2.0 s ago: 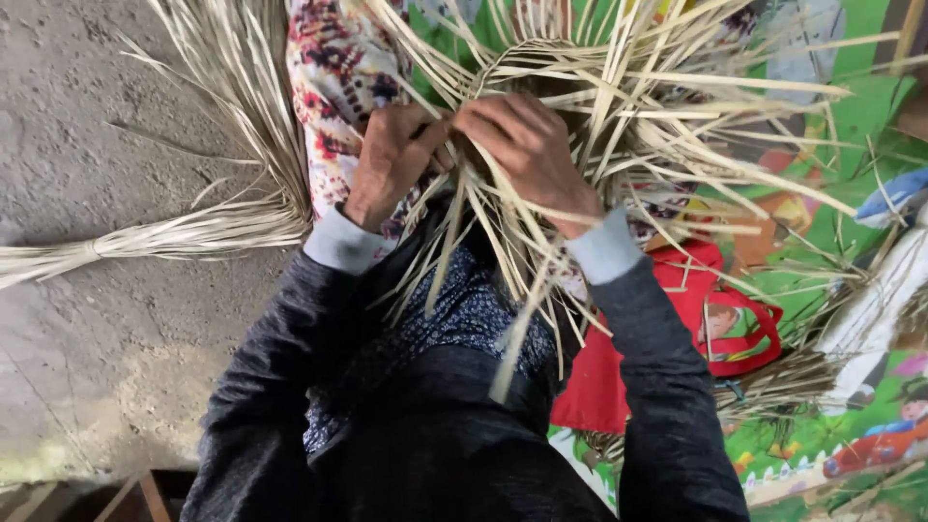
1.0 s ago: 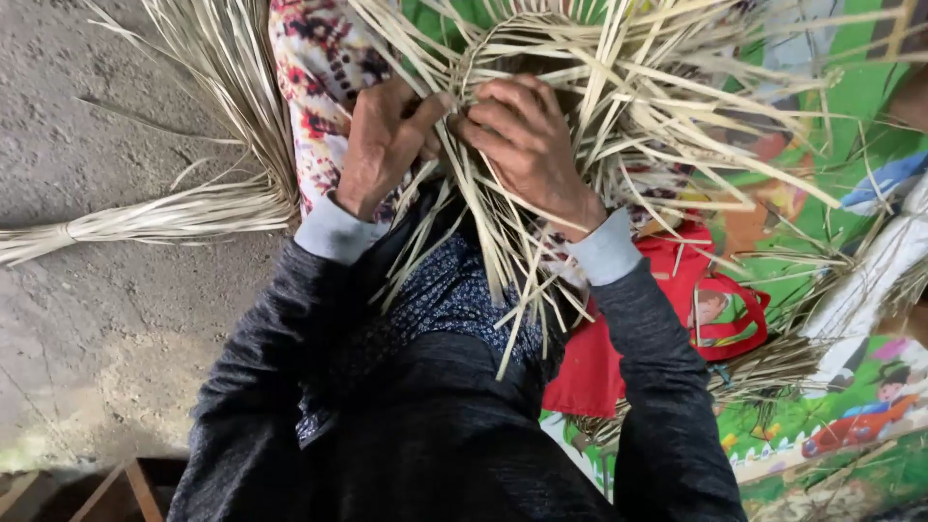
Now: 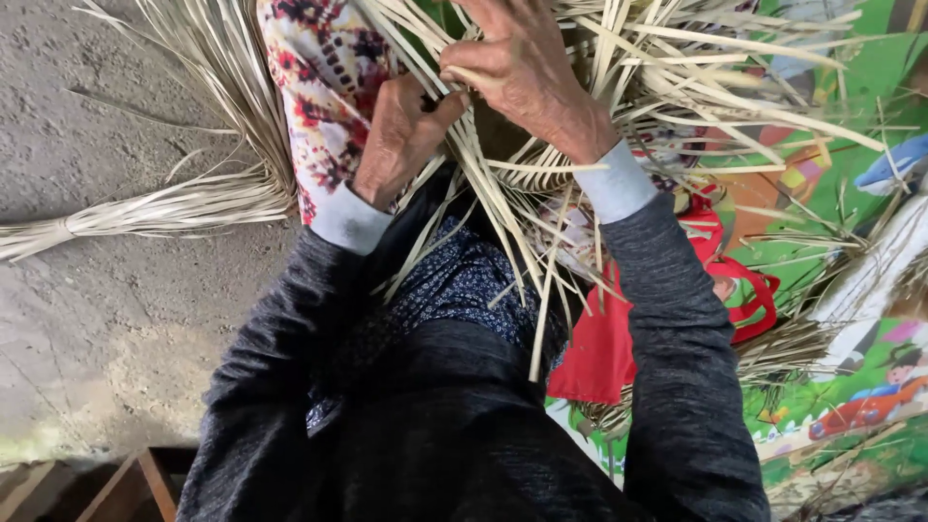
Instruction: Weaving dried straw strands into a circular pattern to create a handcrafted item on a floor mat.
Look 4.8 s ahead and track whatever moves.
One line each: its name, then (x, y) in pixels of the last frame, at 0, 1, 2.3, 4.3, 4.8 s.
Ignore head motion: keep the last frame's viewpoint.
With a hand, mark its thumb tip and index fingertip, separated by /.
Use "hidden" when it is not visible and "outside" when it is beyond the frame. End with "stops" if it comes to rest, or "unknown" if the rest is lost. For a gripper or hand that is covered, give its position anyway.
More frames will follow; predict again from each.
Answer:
partly woven straw basket: (525, 84) (533, 84) (550, 80) (546, 93) (554, 92)
left hand: (463, 102)/(440, 120) (471, 98)/(437, 109) (461, 90)/(449, 98) (480, 92)/(475, 58) (480, 86)/(464, 100)
right hand: (437, 67)/(444, 69) (451, 78)/(472, 75) (481, 70)/(487, 73) unknown

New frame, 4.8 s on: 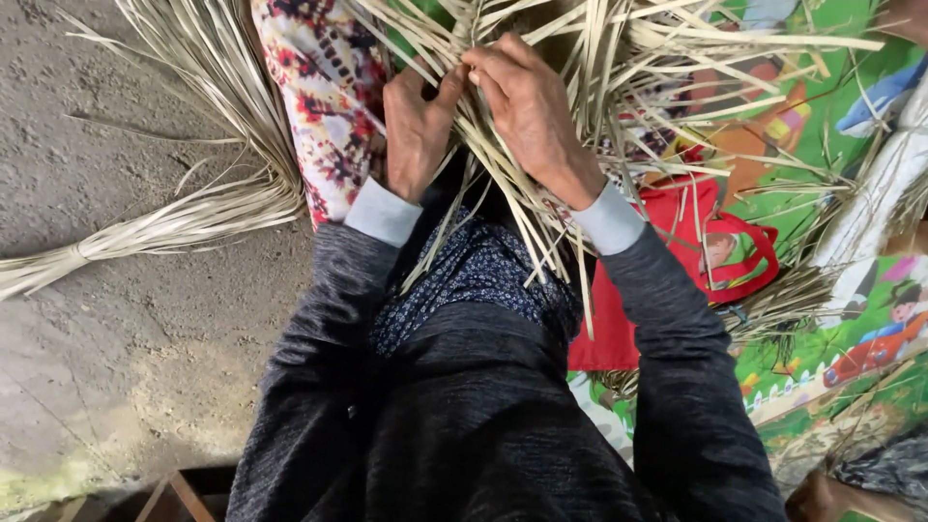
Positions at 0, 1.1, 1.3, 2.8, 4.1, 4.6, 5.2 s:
partly woven straw basket: (534, 75) (526, 84) (523, 85) (515, 84) (508, 91) stops
left hand: (459, 75)/(444, 91) (445, 73)/(408, 96) (440, 96)/(405, 114) (444, 115)/(453, 124) (430, 108)/(432, 120) (431, 115)/(428, 134) (427, 107)/(423, 114)
right hand: (477, 73)/(463, 53) (404, 211)/(400, 200) (409, 208)/(391, 190) (440, 69)/(454, 79) (458, 92)/(435, 69) (430, 97)/(427, 84) (432, 96)/(428, 83)

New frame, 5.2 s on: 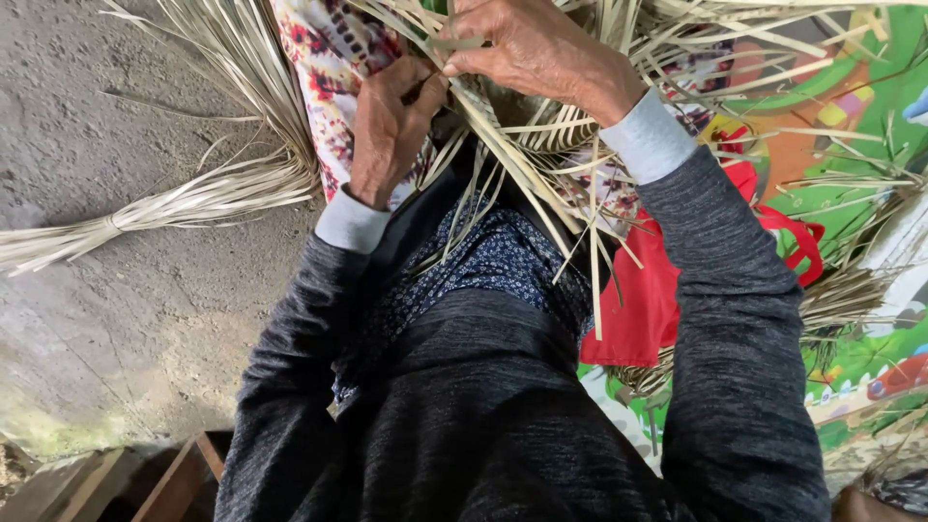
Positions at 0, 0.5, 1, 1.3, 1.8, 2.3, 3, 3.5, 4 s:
left hand: (443, 83)/(439, 90) (439, 89)/(448, 90) (446, 82)/(450, 85) (437, 70)/(434, 98) (440, 70)/(444, 61) (445, 62)/(446, 72) (452, 70)/(451, 81) (445, 53)/(443, 40) (456, 63)/(444, 78)
right hand: (446, 71)/(442, 57) (452, 76)/(449, 78) (436, 59)/(433, 45) (458, 62)/(448, 73) (434, 46)/(440, 42) (473, 76)/(462, 79) (446, 43)/(441, 43) unknown

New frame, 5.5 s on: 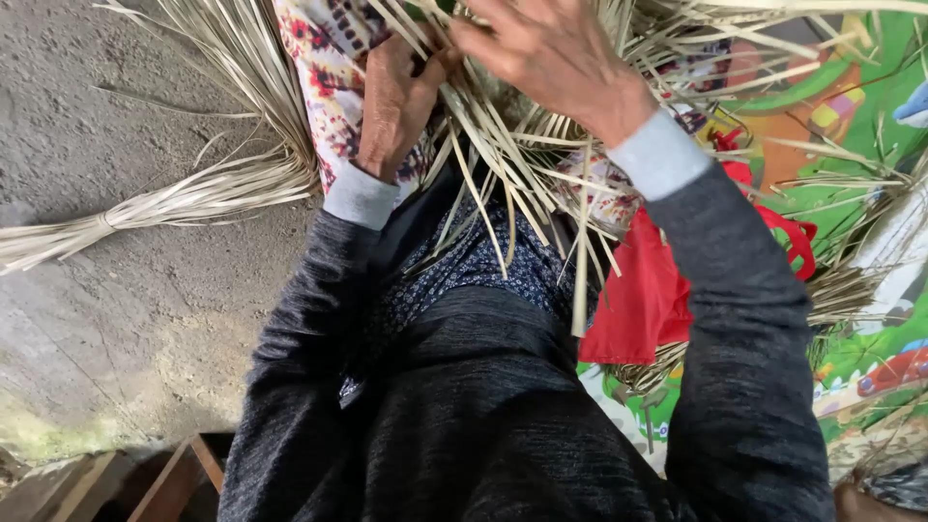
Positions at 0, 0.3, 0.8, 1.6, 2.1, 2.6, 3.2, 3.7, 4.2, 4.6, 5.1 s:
partly woven straw basket: (525, 65) (523, 59) (523, 60) (532, 48) (538, 51) (545, 59) (526, 69) (498, 56) (480, 48) (480, 56) (484, 63)
left hand: (459, 55)/(456, 30) (454, 47)/(450, 48) (466, 44)/(454, 35) (456, 41)/(448, 65) (464, 49)/(446, 12) (453, 46)/(439, 28) (434, 91)/(409, 121) (402, 77)/(384, 126) (403, 89)/(403, 114) (395, 90)/(385, 122) (416, 92)/(394, 119)
right hand: (477, 18)/(474, 18) (461, 14)/(443, 11) unknown

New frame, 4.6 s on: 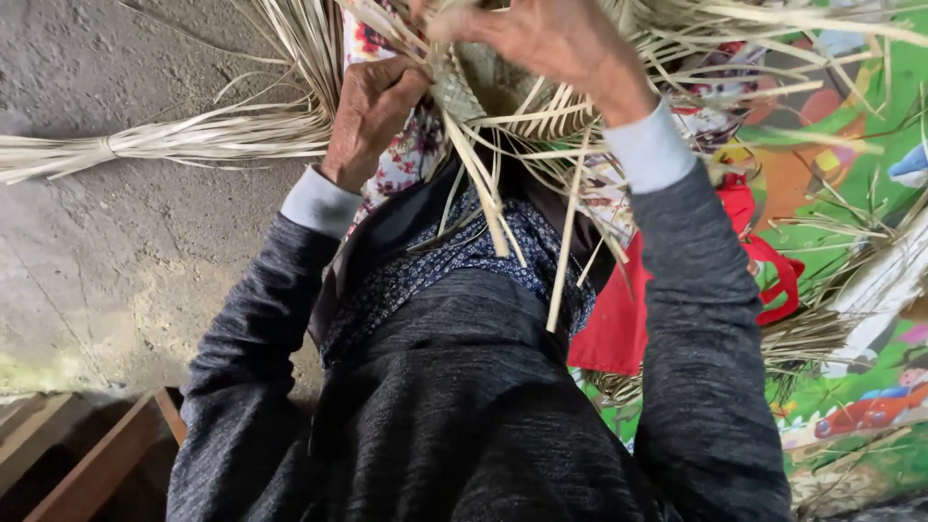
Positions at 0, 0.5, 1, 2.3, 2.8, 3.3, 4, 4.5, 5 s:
partly woven straw basket: (515, 55) (520, 62) (524, 60) (552, 28) (561, 34) (545, 39) stops
left hand: (425, 77)/(410, 106) (446, 81)/(420, 105) (431, 76)/(427, 90) (458, 12)/(466, 3) (450, 60)/(467, 56) (449, 58)/(459, 57) (451, 31)/(449, 59) (475, 52)/(468, 46) (453, 38)/(453, 38)

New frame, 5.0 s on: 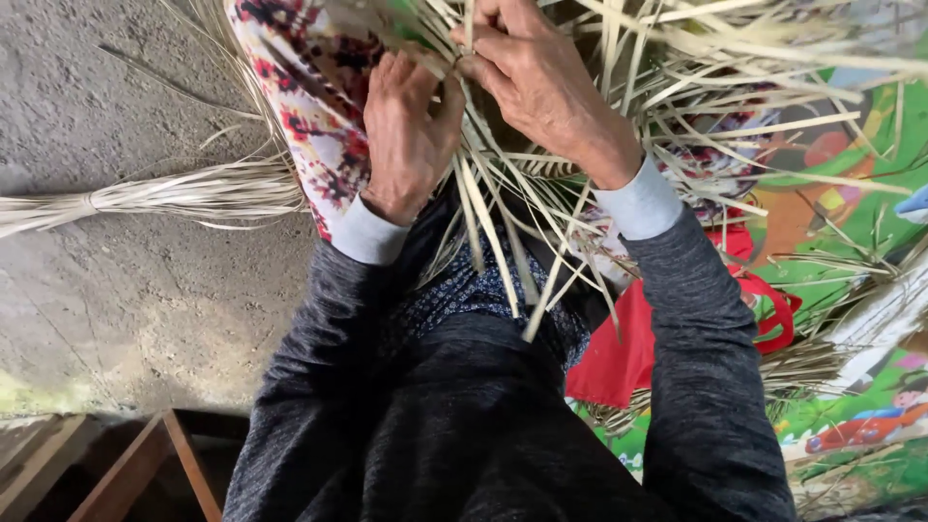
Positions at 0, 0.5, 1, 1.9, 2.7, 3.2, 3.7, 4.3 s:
left hand: (453, 78)/(453, 78) (469, 73)/(430, 108) (475, 86)/(472, 80) (486, 88)/(441, 108) (487, 77)/(477, 69) (496, 83)/(491, 67) (485, 75)/(483, 71) (490, 77)/(487, 51)
right hand: (464, 61)/(456, 42) (488, 85)/(475, 86) (457, 54)/(467, 58) (457, 44)/(464, 45) (534, 55)/(524, 53) (515, 17)/(501, 24) unknown

